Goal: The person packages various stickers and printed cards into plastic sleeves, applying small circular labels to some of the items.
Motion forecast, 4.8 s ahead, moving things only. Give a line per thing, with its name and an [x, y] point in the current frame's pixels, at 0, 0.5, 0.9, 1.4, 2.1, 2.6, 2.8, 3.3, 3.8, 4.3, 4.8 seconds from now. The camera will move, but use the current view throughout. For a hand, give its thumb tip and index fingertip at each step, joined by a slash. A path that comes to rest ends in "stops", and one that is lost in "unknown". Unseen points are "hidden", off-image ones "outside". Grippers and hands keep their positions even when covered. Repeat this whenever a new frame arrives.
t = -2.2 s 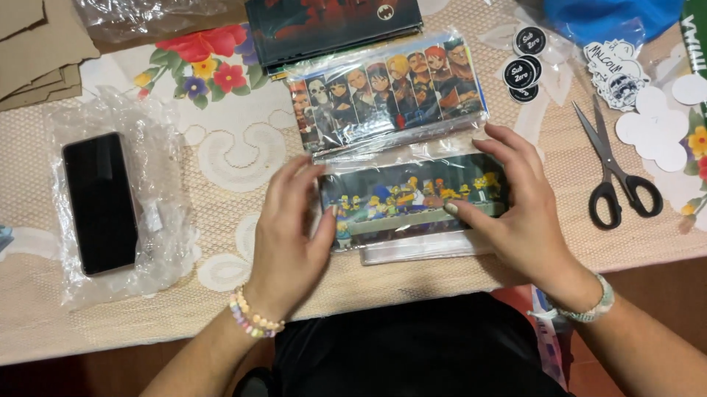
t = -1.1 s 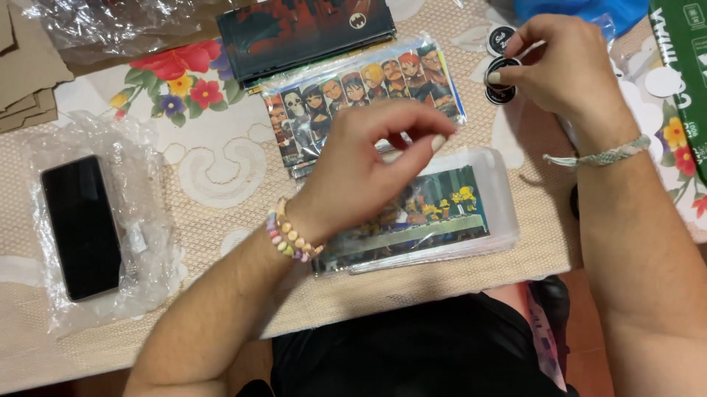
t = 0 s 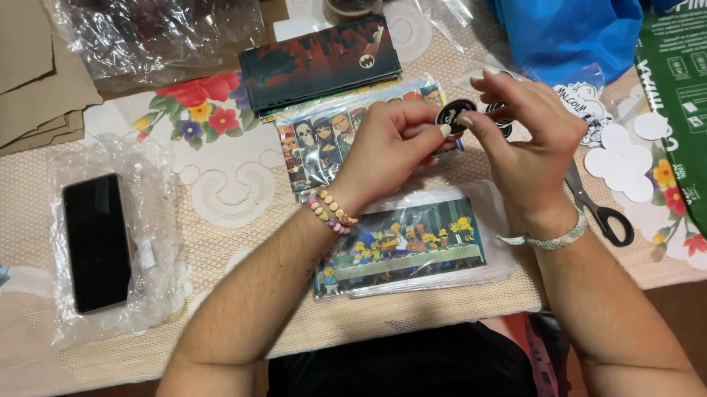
round black Sub Zero sticker: [456, 117] [457, 119] [458, 119] [456, 119] [447, 116] [500, 70] [519, 56] [496, 136] [481, 191] [478, 194] [477, 197]
round white sticker backing: hidden hidden hidden hidden [439, 101] [447, 100] [473, 122] [615, 137] hidden hidden hidden
left hand: [448, 130]/[462, 131] [450, 131]/[467, 139] [451, 136]/[466, 145] [450, 134]/[470, 124] [436, 106]/[439, 111] [439, 103]/[450, 99] [459, 121]/[466, 117] [397, 279]/[399, 269] [394, 283]/[412, 271] [403, 281]/[421, 271] [412, 272]/[418, 262]
right hand: [458, 111]/[487, 76] [469, 103]/[468, 97] [471, 105]/[468, 104] [470, 106]/[467, 106] [457, 116]/[457, 130] [459, 117]/[519, 74] [496, 116]/[557, 74] [608, 151]/[650, 129] [460, 254]/[492, 209] [458, 252]/[491, 209] [457, 257]/[486, 214]

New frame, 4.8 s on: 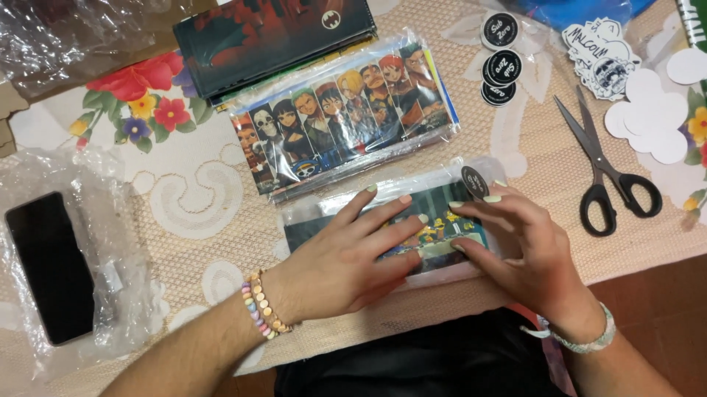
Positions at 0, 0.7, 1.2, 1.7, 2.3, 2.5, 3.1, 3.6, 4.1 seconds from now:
Simpsons card in clear sleeve: [386, 235] [386, 235] [386, 235] [386, 235] [386, 235] [389, 239] [396, 236] [397, 177] [394, 165]
round black Sub Zero sticker: [475, 183] [469, 230] [444, 233] [440, 239] [440, 239] [437, 240] [450, 243] [466, 194] [459, 182]
left hand: [405, 276]/[411, 263] [402, 275]/[407, 263] [400, 277]/[393, 271] [402, 281]/[401, 271] [401, 290]/[410, 250] [292, 241]/[273, 219] [300, 282]/[291, 248] [272, 220]/[256, 183] [256, 198]/[244, 162]
right hand: [456, 249]/[487, 202] [542, 205]/[489, 218] [522, 209]/[468, 226] [484, 245]/[484, 212] [480, 224]/[516, 206] [472, 239]/[500, 210] [477, 240]/[515, 189] [494, 197]/[505, 147] [506, 173]/[506, 144]

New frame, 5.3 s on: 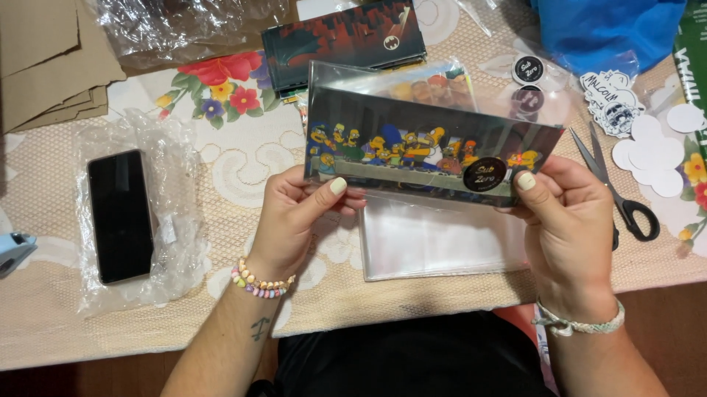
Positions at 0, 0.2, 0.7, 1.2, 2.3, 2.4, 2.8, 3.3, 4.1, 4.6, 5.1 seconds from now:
Simpsons card in clear sleeve: [429, 148] [420, 144] [361, 171] [404, 202] [396, 83] [392, 89] [391, 122] stops
round black Sub Zero sticker: [484, 174] [473, 176] [430, 186] hidden hidden hidden hidden hidden hidden hidden hidden
clear plastic sleeve: [444, 237] [444, 237] [444, 237] [444, 237] [444, 237] [444, 237] [444, 237] [444, 237] [478, 240] [469, 239] [254, 265]
left hand: [345, 186]/[352, 185] [370, 199]/[378, 200] [377, 212]/[380, 197] [351, 235]/[368, 213] [303, 111]/[293, 133] [309, 105]/[286, 137] [326, 132]/[296, 150] [455, 278]/[473, 251] [482, 256]/[456, 258] [466, 225]/[462, 223] [196, 269]/[199, 246]
right hand: [521, 176]/[521, 154] [511, 184]/[512, 163] [475, 217]/[482, 172] [484, 224]/[486, 190] [487, 47]/[489, 15] [474, 42]/[485, 5] [461, 94]/[480, 47] [542, 198]/[542, 180] [565, 232]/[561, 226] [526, 237]/[524, 233] [343, 282]/[354, 260]

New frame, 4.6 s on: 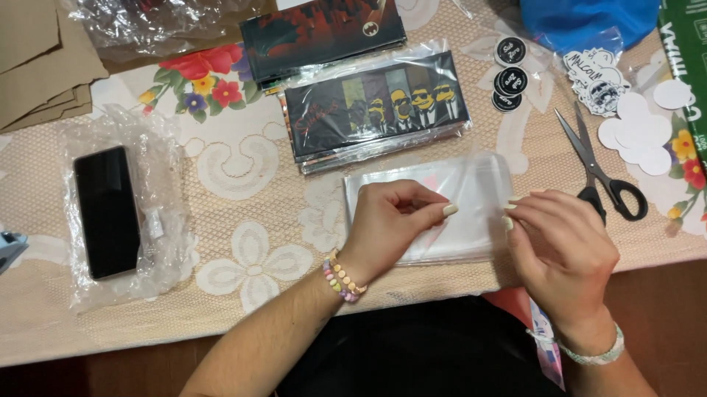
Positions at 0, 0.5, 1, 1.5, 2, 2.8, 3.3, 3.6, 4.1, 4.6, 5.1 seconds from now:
clear plastic sleeve: [431, 210] [237, 248] [154, 263] [52, 238] [402, 224] [418, 217] [405, 222] [393, 222] [374, 223] [383, 232] [384, 238]
left hand: [450, 208]/[446, 205] [180, 259]/[183, 237] [89, 271]/[78, 247] [160, 320]/[151, 254] [471, 282]/[456, 237] [408, 174]/[421, 134] [412, 164]/[419, 155] [414, 170]/[422, 163] [420, 173]/[423, 172] stops
right hand: [510, 217]/[508, 213] [327, 268]/[340, 247] [324, 260]/[340, 245] [315, 289]/[301, 239] [450, 187]/[441, 175] [432, 217]/[443, 162] [428, 186]/[424, 165] [315, 51]/[300, 20] [305, 67]/[279, 3] [302, 54]/[293, 14] [302, 22]/[298, 10]

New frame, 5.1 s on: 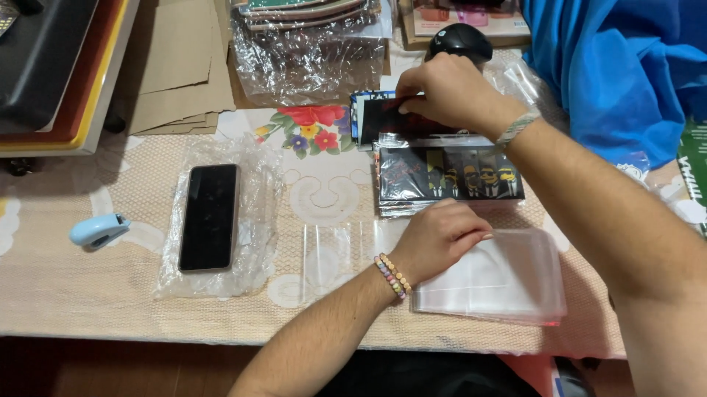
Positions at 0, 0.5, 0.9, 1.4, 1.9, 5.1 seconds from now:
Batman printed card: [422, 119] outside [668, 285] [629, 295] [624, 289] [610, 215]
clear plastic sleeve: [488, 272] [493, 273] [495, 274] [500, 272] [500, 269] [629, 203]
left hand: [489, 234]/[489, 233] [487, 234]/[485, 229] [485, 231]/[483, 227] [484, 224]/[486, 223] [485, 223]/[486, 222] [526, 211]/[536, 190]
right hand: [405, 103]/[403, 94] outside [675, 292]/outside [615, 297]/[683, 288] [605, 287]/[667, 267] [695, 92]/[668, 93]

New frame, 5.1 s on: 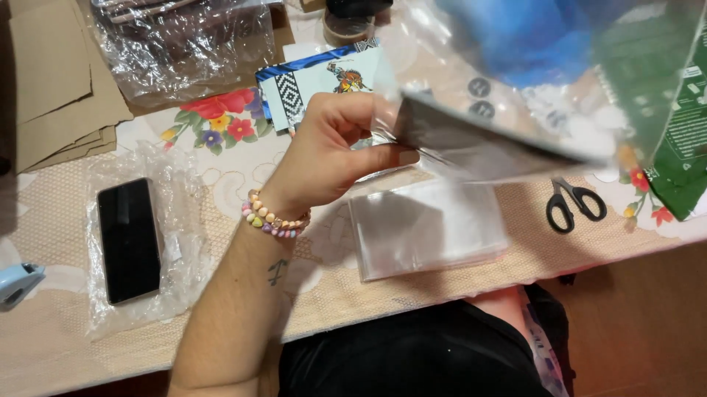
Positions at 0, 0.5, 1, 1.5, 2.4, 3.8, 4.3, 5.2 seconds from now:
Batman printed card: [492, 143] [493, 268] [445, 218] [430, 217] [413, 216] [413, 214] [420, 212] [420, 212]
clear plastic sleeve: [508, 127] [491, 259] [444, 218] [429, 217] [412, 218] [412, 216] [420, 215] [420, 215]
round black Sub Zero sticker: [482, 110] [482, 110] [482, 110] [482, 110] [482, 110] [469, 158] [430, 198] [430, 195]
left hand: [418, 159]/[421, 134] [432, 200]/[450, 194] [360, 233]/[348, 193] [365, 221]/[338, 174] [427, 252]/[436, 230] [429, 217]/[430, 192] [424, 201]/[428, 203] [419, 200]/[420, 189]
right hand: outside [477, 178]/[469, 163] [489, 198]/[493, 193] [475, 225]/[500, 174] [477, 209]/[474, 180] [480, 161]/[473, 149] [441, 199]/[440, 186] [437, 194]/[440, 197]

